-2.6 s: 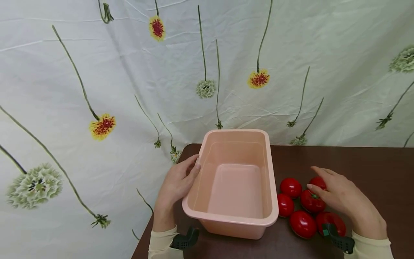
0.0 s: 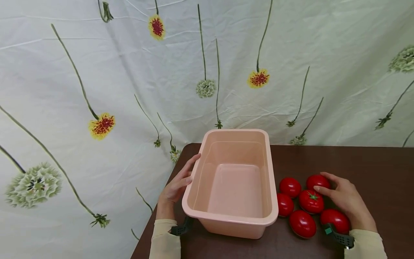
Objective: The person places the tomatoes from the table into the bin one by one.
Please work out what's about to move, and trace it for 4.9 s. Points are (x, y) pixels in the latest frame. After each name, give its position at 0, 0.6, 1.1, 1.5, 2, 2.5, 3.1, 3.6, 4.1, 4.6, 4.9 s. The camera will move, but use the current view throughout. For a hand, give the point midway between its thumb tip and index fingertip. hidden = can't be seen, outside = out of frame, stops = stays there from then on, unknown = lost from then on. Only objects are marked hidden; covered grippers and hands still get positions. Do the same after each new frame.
red tomato: (318, 183) (318, 173) (309, 166) (302, 163) (287, 166) (277, 170) (261, 179) (255, 186) (249, 211) stops
right hand: (307, 178) (309, 166) (302, 160) (295, 157) (279, 159) (268, 164) (252, 175) (251, 177) (259, 172) (269, 166) (273, 168)

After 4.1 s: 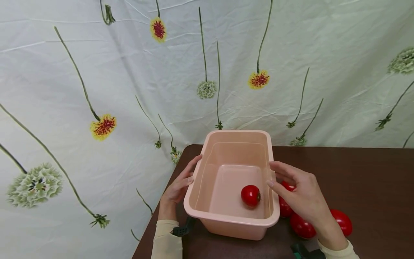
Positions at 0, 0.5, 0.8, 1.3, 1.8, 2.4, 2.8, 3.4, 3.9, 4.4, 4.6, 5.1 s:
red tomato: (287, 187) (287, 187) (287, 187) (287, 187) (288, 187) (288, 187) (290, 187) (290, 187) (289, 177) (293, 166) (292, 164) (288, 163)
right hand: (260, 172) (269, 167) (273, 169) (276, 177) (278, 182) (279, 186) (279, 186) (278, 186) (279, 174) (286, 159) (285, 157) (281, 157)

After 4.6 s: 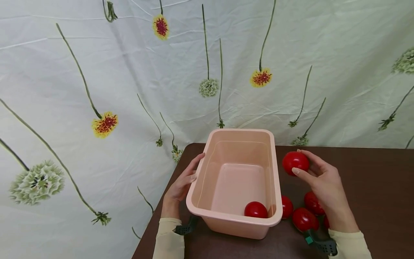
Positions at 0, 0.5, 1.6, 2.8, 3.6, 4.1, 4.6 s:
red tomato: (295, 163) (291, 163) (266, 171) (263, 175) (257, 187) (255, 176) (255, 176)
right hand: (287, 157) (283, 157) (260, 166) (253, 171) (251, 173) (255, 170) (289, 179)

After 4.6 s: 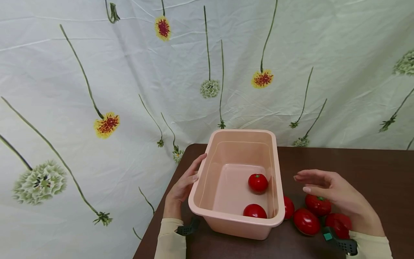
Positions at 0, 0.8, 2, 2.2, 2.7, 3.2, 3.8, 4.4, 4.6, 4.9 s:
red tomato: (318, 204) (321, 201) (313, 190) (314, 177) (314, 167) (303, 167) (290, 170) (285, 171) (281, 172) (275, 174)
right hand: (291, 179) (303, 188) (300, 185) (303, 172) (305, 161) (294, 162) (283, 163) (277, 166) (273, 167) (268, 169)

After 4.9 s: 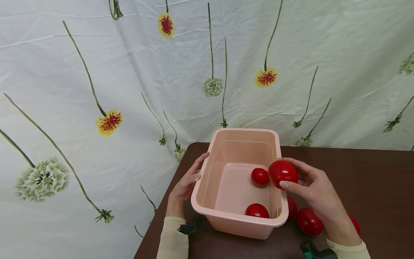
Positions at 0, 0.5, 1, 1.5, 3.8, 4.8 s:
red tomato: (283, 174) (276, 177) (262, 187) (243, 194) stops
red tomato: (292, 208) (292, 208) (292, 208) (292, 208) hidden (295, 171)
right hand: (272, 168) (265, 171) (264, 170) (278, 166) unknown

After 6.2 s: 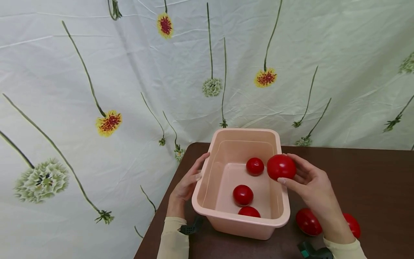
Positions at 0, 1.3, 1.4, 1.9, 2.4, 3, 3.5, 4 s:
red tomato: (281, 168) (272, 174) (272, 174) (260, 190) (253, 194) stops
right hand: (273, 163) (263, 170) (263, 170) (264, 169) (275, 166) (290, 179) (292, 197) (307, 205)

